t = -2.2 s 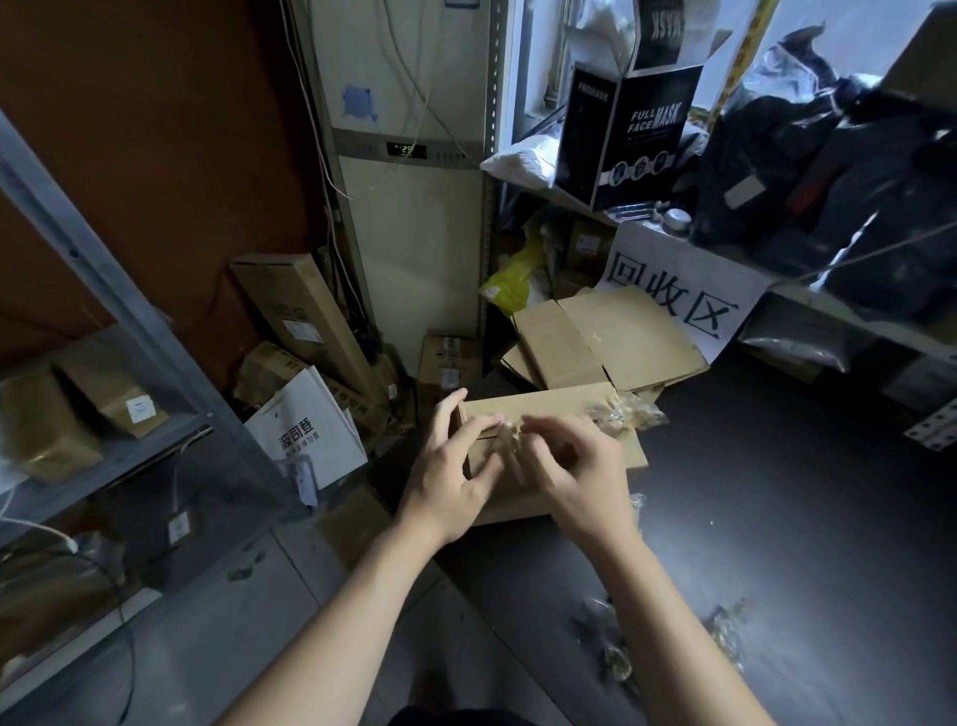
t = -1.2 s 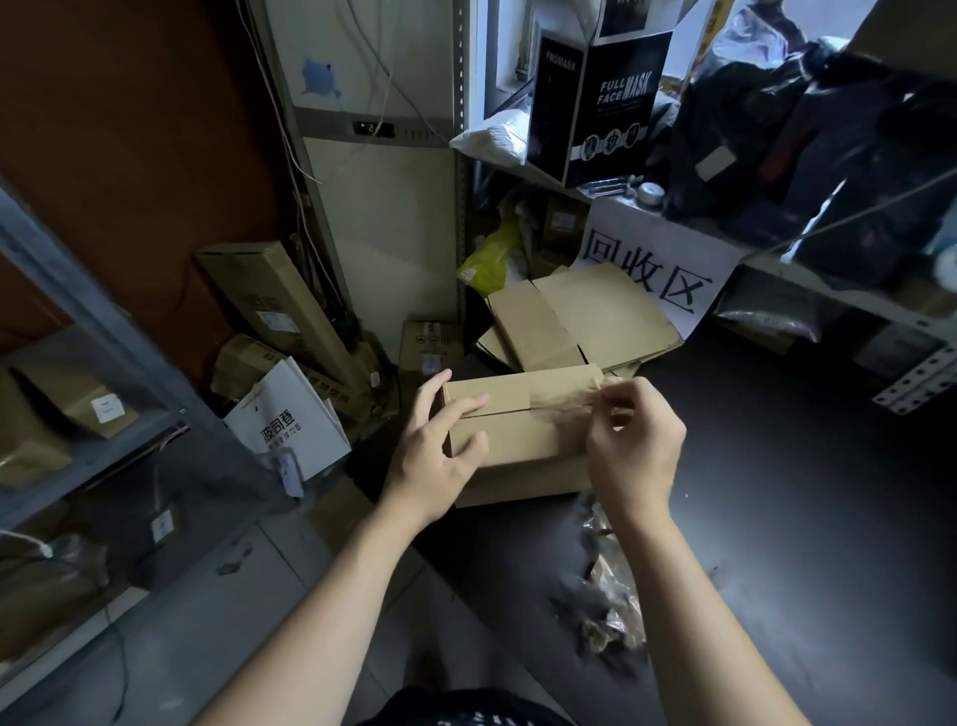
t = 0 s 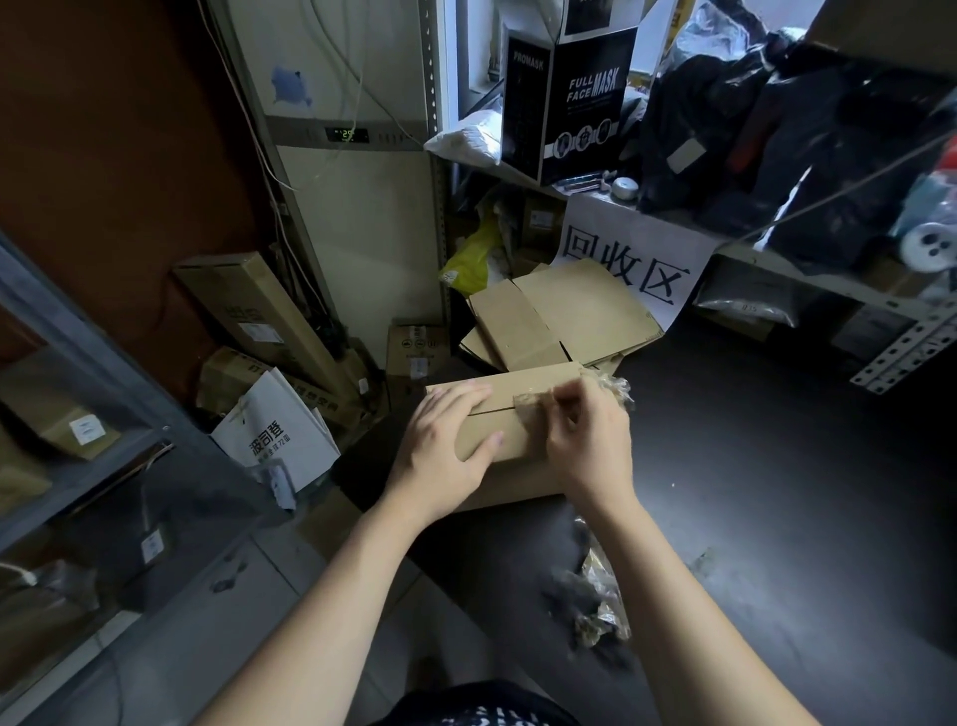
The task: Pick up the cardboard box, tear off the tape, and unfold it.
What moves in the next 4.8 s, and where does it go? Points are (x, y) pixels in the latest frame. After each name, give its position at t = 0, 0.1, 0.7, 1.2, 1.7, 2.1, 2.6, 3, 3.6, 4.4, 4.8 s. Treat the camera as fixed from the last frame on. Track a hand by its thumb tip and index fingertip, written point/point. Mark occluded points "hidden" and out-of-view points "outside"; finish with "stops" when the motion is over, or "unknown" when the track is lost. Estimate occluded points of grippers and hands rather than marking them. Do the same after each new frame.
small brown cardboard box: (511, 434) (517, 434) (519, 437) (522, 441) (532, 446) (521, 437) (532, 449) (532, 449) (531, 448) (485, 476) (446, 428)
strip of clear packing tape: (538, 398) (556, 398) (554, 403) (566, 402) (602, 408) (726, 406) (626, 573) (616, 590) (595, 590) hidden hidden
crumpled bunch of tape scraps: (601, 596) (601, 596) (601, 596) (601, 596) (601, 596) (601, 596) (601, 596) (619, 616) (611, 612) (587, 612) (587, 612)
left hand: (498, 431)/(490, 393) (499, 434)/(493, 399) (502, 441)/(497, 406) (504, 445)/(499, 412) (502, 442)/(504, 410) (482, 429)/(481, 402) (508, 437)/(498, 415) (506, 440)/(496, 415) (505, 442)/(495, 414) (458, 456)/(443, 434) (397, 416)/(395, 383)
right hand: (553, 401)/(553, 400) (579, 401)/(574, 394) (558, 412)/(559, 404) (585, 411)/(581, 403) (629, 418)/(622, 404) (768, 414)/(764, 392) (623, 585)/(626, 578) (596, 610)/(620, 567) (572, 638)/(607, 544) (555, 436)/(564, 411) (528, 411)/(553, 438)

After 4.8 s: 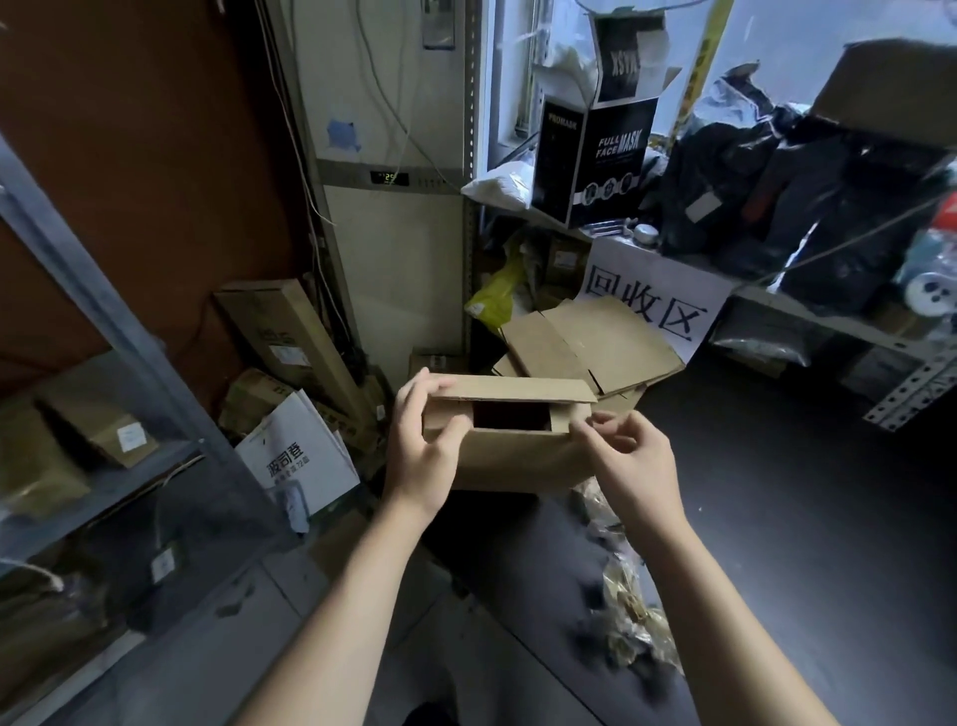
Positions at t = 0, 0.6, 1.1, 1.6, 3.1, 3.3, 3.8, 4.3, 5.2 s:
small brown cardboard box: (505, 433) (505, 452) (484, 443) (471, 466) (487, 456) (473, 443) (463, 413) (462, 422) (586, 375)
left hand: (464, 419)/(462, 389) (458, 441)/(444, 396) (413, 423)/(424, 391) (399, 430)/(418, 404) (408, 445)/(423, 416) (427, 433)/(375, 397) (501, 449)/(430, 389) (459, 447)/(448, 411) (528, 348)/(532, 331)
right hand: (579, 421)/(601, 446) (533, 444)/(589, 424) (557, 434)/(554, 420) (573, 512)/(559, 494) (572, 479)/(561, 435) (544, 471)/(549, 423) (506, 477)/(519, 431) (525, 470)/(532, 444) (625, 397)/(654, 392)

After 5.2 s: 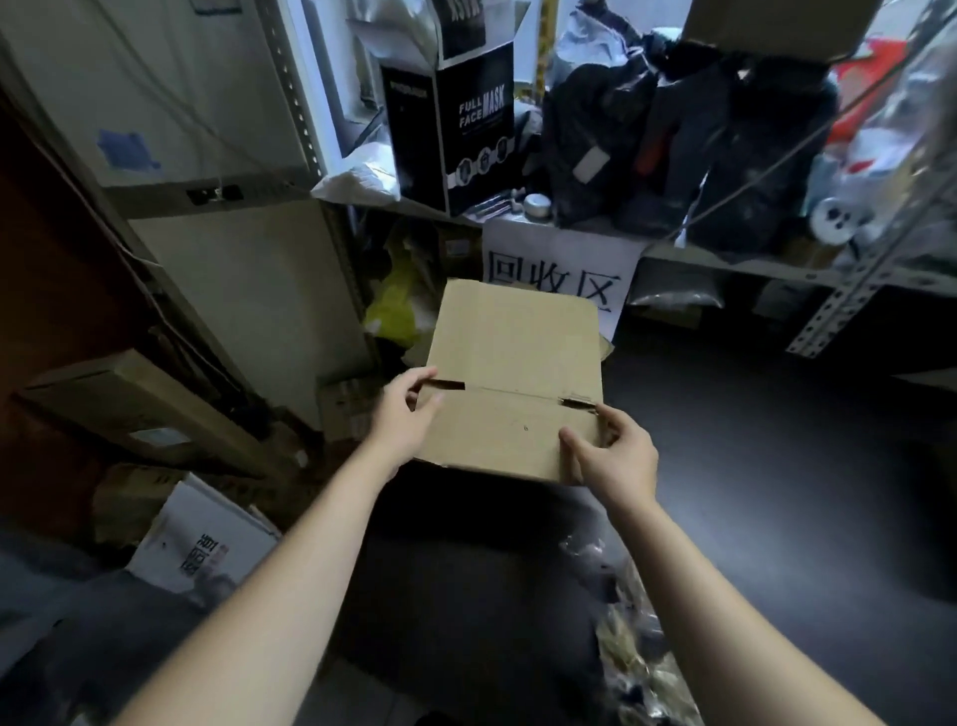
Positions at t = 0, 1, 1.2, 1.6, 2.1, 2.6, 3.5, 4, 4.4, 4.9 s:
small brown cardboard box: (513, 382) (509, 359) (509, 357) (496, 344) stops
small brown cardboard box: hidden hidden hidden outside outside outside (915, 413) (692, 419) (582, 424) (533, 449)
left hand: (439, 394)/(439, 369) (449, 355)/(446, 338) (477, 344)/(471, 315) (657, 405)/(659, 357) outside outside (845, 396)/(849, 339) (633, 439)/(608, 376) (525, 442)/(495, 386) (464, 469)/(449, 430)
right hand: (566, 426)/(594, 406) (541, 394)/(568, 373) (567, 397)/(601, 374) (767, 473)/(793, 434) outside outside outside (789, 459)/(789, 423) (649, 467)/(679, 426) (562, 504)/(624, 461)

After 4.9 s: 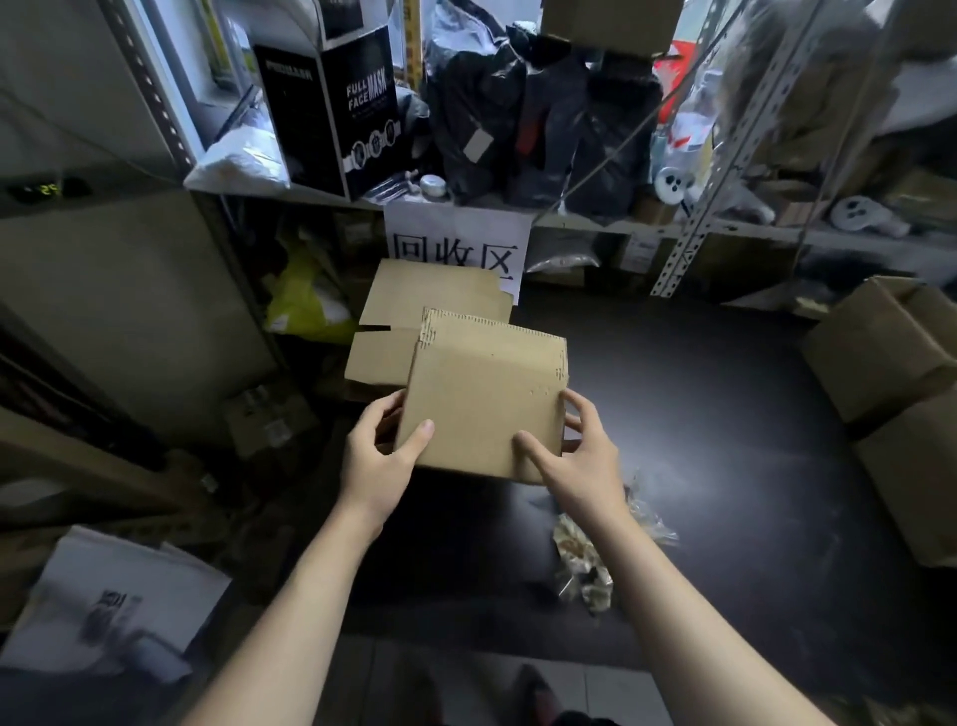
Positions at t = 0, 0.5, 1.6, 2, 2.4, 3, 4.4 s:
small brown cardboard box: (484, 395) (497, 415) (539, 432) (542, 431) (493, 448) stops
left hand: (431, 422)/(409, 392) (458, 430)/(468, 399) (502, 453)/(510, 454) (501, 436)/(510, 439) (461, 459)/(465, 452) (476, 481)/(474, 469) (504, 489)/(488, 457)
right hand: (519, 432)/(560, 388) (525, 446)/(552, 424) (568, 477)/(571, 450) (582, 458)/(586, 433) (532, 467)/(546, 464) (539, 475)/(544, 475) (533, 472)/(529, 472)

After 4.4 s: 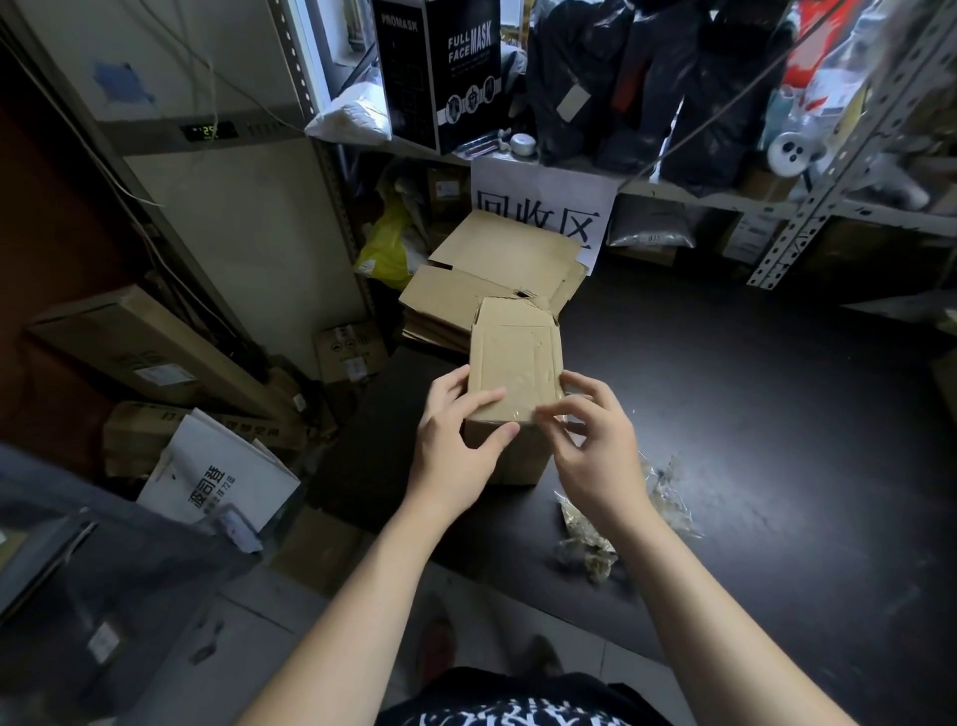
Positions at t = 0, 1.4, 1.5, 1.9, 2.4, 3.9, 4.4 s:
small brown cardboard box: (514, 389) (469, 412) (472, 413) (434, 430) (425, 444) (420, 426) (442, 372)
strip of clear packing tape: (520, 412) (516, 417) (524, 418) (515, 448) (510, 463) (507, 444) (452, 350)
left hand: (510, 427)/(501, 394) (526, 435)/(495, 383) (528, 431)/(495, 380) (506, 466)/(490, 407) (491, 489)/(486, 442) (483, 453)/(470, 410) (437, 400)/(425, 358)
right hand: (542, 416)/(536, 415) (529, 416)/(532, 426) (534, 417)/(539, 427) (511, 440)/(512, 430) (514, 456)/(509, 457) (512, 440)/(515, 444) (478, 368)/(479, 369)

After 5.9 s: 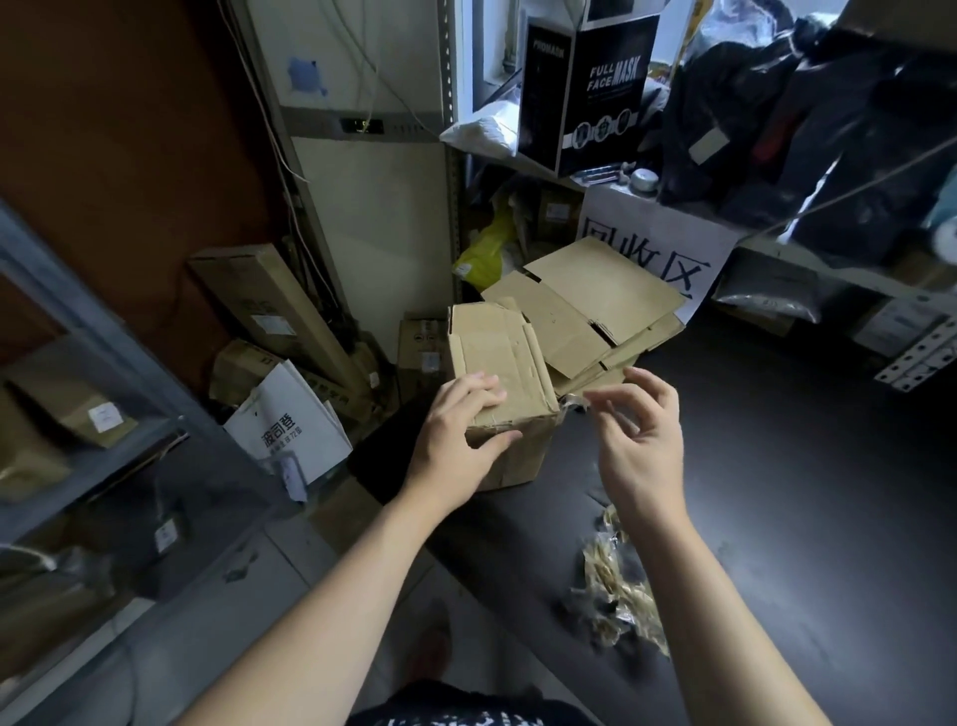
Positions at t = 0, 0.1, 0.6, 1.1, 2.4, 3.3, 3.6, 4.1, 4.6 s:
strip of clear packing tape: (574, 401) (568, 406) (564, 412) (560, 408) (585, 540) hidden hidden hidden hidden
left hand: (514, 433)/(502, 400) (510, 432)/(500, 399) (511, 430)/(501, 397) (512, 427)/(502, 394) (528, 427)/(518, 393) (523, 433)/(516, 395) (520, 440)/(518, 393) (503, 422)/(501, 383) (484, 354)/(468, 330)
right hand: (597, 401)/(586, 397) (576, 404)/(565, 406) (576, 404)/(610, 358) (573, 408)/(577, 413) (596, 552)/(600, 550) (592, 503)/(590, 489) (582, 422)/(579, 400) (532, 410)/(543, 374) (538, 413)/(582, 401)

